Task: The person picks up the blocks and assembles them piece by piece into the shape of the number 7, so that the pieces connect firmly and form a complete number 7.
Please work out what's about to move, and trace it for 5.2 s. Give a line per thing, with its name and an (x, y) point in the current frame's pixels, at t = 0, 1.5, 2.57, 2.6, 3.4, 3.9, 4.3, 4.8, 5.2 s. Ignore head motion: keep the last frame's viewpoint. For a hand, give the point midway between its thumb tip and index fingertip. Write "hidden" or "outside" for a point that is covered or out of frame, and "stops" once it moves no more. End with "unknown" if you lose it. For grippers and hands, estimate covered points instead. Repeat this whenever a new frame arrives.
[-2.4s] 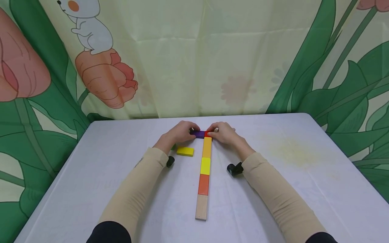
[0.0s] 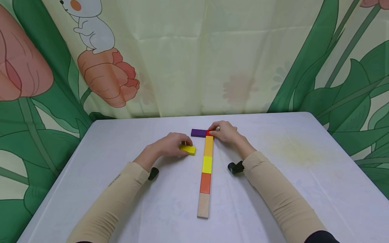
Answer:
yellow rectangular block: (187, 150) (182, 132) stops
left hand: (192, 151) (185, 132) (188, 132) (188, 132) (189, 133) (189, 133) (188, 132) (180, 132) (177, 137)

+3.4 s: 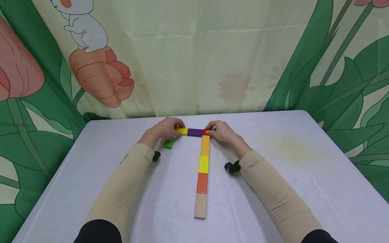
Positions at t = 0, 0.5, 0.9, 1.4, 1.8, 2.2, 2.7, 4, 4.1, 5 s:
small green block: (168, 144) (168, 144) (168, 144) (168, 144) (168, 144) (168, 144) (169, 144) (169, 130) stops
left hand: (185, 132) (185, 132) (185, 132) (176, 132) (173, 137) (172, 143) (171, 145) (171, 131) stops

